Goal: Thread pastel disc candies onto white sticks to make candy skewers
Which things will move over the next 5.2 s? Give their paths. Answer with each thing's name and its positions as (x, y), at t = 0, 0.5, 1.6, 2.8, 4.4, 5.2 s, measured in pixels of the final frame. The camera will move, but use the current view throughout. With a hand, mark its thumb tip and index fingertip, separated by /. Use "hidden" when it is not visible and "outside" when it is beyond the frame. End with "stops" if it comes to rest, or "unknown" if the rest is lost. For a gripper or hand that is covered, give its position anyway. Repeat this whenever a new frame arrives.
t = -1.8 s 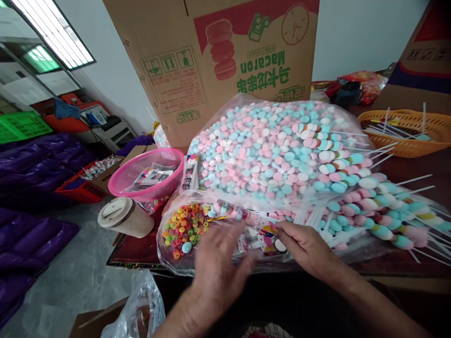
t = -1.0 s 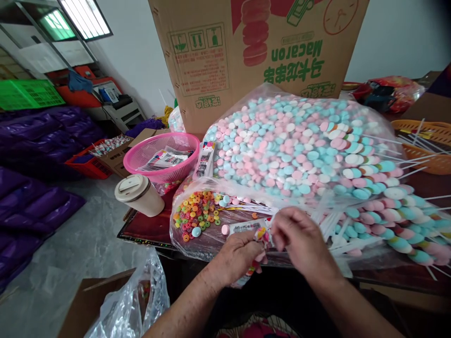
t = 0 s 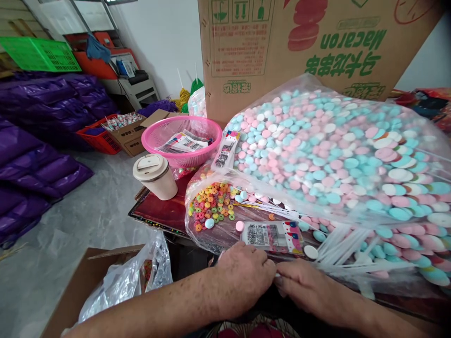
wrapped candy skewer: (273, 273) (225, 255) (252, 257) (256, 258) (346, 194) (289, 234)
gold twist tie: hidden hidden (257, 228) (262, 231) (366, 197) hidden
left hand: (267, 280)/(265, 282) (235, 227)/(233, 236) (258, 227)/(255, 247) (263, 235)/(262, 249) (296, 227)/(284, 212) unknown
right hand: (274, 278)/(286, 302) (254, 207)/(251, 212) (266, 238)/(259, 210) (259, 236)/(260, 222) (339, 223)/(338, 242) (298, 248)/(301, 256)

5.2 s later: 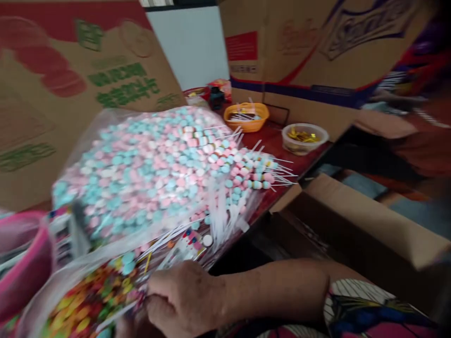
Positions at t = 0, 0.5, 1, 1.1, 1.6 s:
wrapped candy skewer: (130, 308) (224, 235) hidden hidden hidden
printed clear candy wrapper: (187, 248) (187, 248) (189, 255) (189, 253) (176, 250)
right hand: (150, 307)/(159, 309) (217, 255)/(216, 247) (266, 229)/(261, 222) (243, 237)/(241, 234) (192, 252)/(197, 259)

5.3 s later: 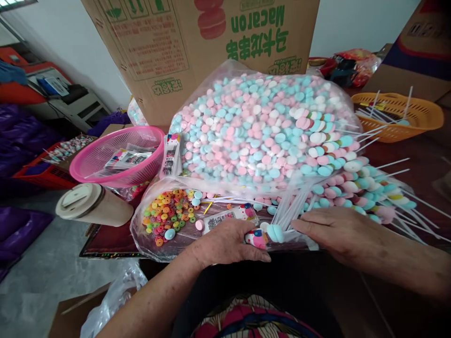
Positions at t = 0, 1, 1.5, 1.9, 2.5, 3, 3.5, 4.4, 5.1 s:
pastel candy skewer: (266, 235) (260, 244) (254, 244) (245, 254) (247, 256) (252, 243) (244, 233) (239, 239) (232, 234)
printed clear candy wrapper: (252, 239) (252, 244) (249, 247) (236, 259) (240, 260) (250, 245) (240, 234) (239, 239) (232, 234)
left hand: (270, 263)/(261, 247) (256, 252)/(243, 238) (273, 259)/(268, 247) (258, 240)/(257, 246) (257, 242)/(253, 250) (254, 233)/(257, 237) (242, 240)/(243, 248) (233, 244)/(240, 240) (236, 229)/(239, 244)
right hand: (317, 227)/(298, 235) (297, 248)/(293, 256) (289, 234)/(290, 243) (289, 231)/(291, 245) (292, 237)/(293, 250) (288, 238)/(288, 247) (281, 232)/(285, 247) (261, 239)/(262, 251) (254, 227)/(252, 210)

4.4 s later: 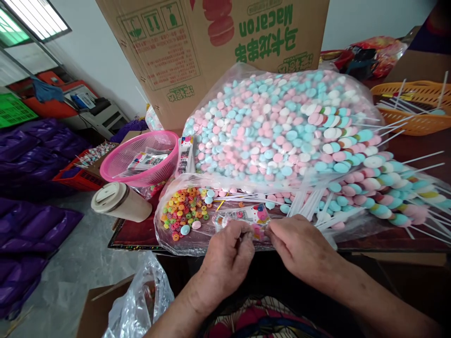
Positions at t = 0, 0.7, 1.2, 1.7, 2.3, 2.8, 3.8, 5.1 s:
pastel candy skewer: (251, 233) (244, 228) (238, 268) (226, 260) (185, 265) (213, 251) (223, 264) (227, 268)
printed clear candy wrapper: (251, 233) (244, 228) (238, 268) (226, 260) (185, 265) (213, 251) (223, 264) (227, 268)
gold twist tie: hidden hidden hidden hidden hidden (220, 223) (229, 234) (231, 233)
left hand: (246, 237)/(252, 233) (248, 223)/(251, 237) (253, 245)/(257, 258) (230, 268)/(227, 270) (188, 239)/(195, 249) (216, 227)/(222, 229) (226, 236)/(228, 251) (229, 235)/(228, 245)
right hand: (273, 233)/(274, 245) (266, 221)/(264, 205) (259, 222)/(263, 234) (234, 256)/(237, 263) (217, 204)/(217, 210) (225, 230)/(220, 205) (233, 236)/(227, 208) (239, 239)/(235, 246)

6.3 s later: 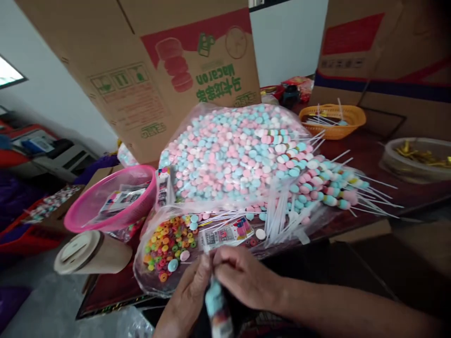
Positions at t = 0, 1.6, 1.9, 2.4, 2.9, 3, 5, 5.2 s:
pastel candy skewer: hidden hidden hidden hidden hidden hidden (273, 196) (269, 208)
printed clear candy wrapper: (225, 234) (225, 234) (238, 230) (243, 230) (243, 228) (240, 227) (235, 230) (239, 230)
left hand: (204, 252)/(220, 258) (216, 236)/(218, 231) (238, 233)/(231, 227) (240, 226)/(238, 225) (243, 221)/(243, 228) (241, 219)/(243, 224) (220, 237)/(230, 243) (224, 238)/(234, 245)
right hand: (219, 260)/(222, 270) (316, 245)/(314, 245) (283, 249)/(280, 252) (264, 230)/(259, 222) (250, 220)/(246, 216) (248, 219)/(245, 218) (309, 189)/(296, 190) (309, 200)/(295, 200)

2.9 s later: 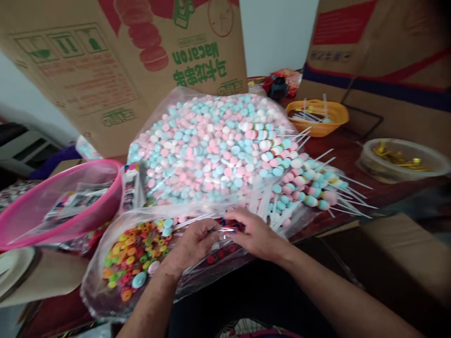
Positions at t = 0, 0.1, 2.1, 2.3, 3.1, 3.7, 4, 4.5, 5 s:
pastel candy skewer: hidden hidden (255, 203) (250, 217) (245, 252) (240, 253) (239, 253) (234, 258) (227, 258)
printed clear candy wrapper: (224, 232) (228, 228) (108, 301) (122, 300) (207, 278) (209, 274) (209, 270) (211, 277) (207, 273)
left hand: (221, 229)/(222, 236) (220, 227)/(223, 231) (190, 256)/(203, 260) (194, 257)/(207, 262) (248, 289)/(237, 267) (251, 292)/(246, 242) (221, 262)/(220, 255) (249, 282)/(236, 255) (240, 285)/(234, 247)
right hand: (230, 228)/(225, 223) (228, 225)/(225, 225) (293, 197)/(280, 197) (293, 209)/(278, 208) (283, 237)/(276, 249) (265, 249)/(262, 258) (273, 248)/(272, 258) (267, 246)/(257, 254) (255, 249)/(257, 256)

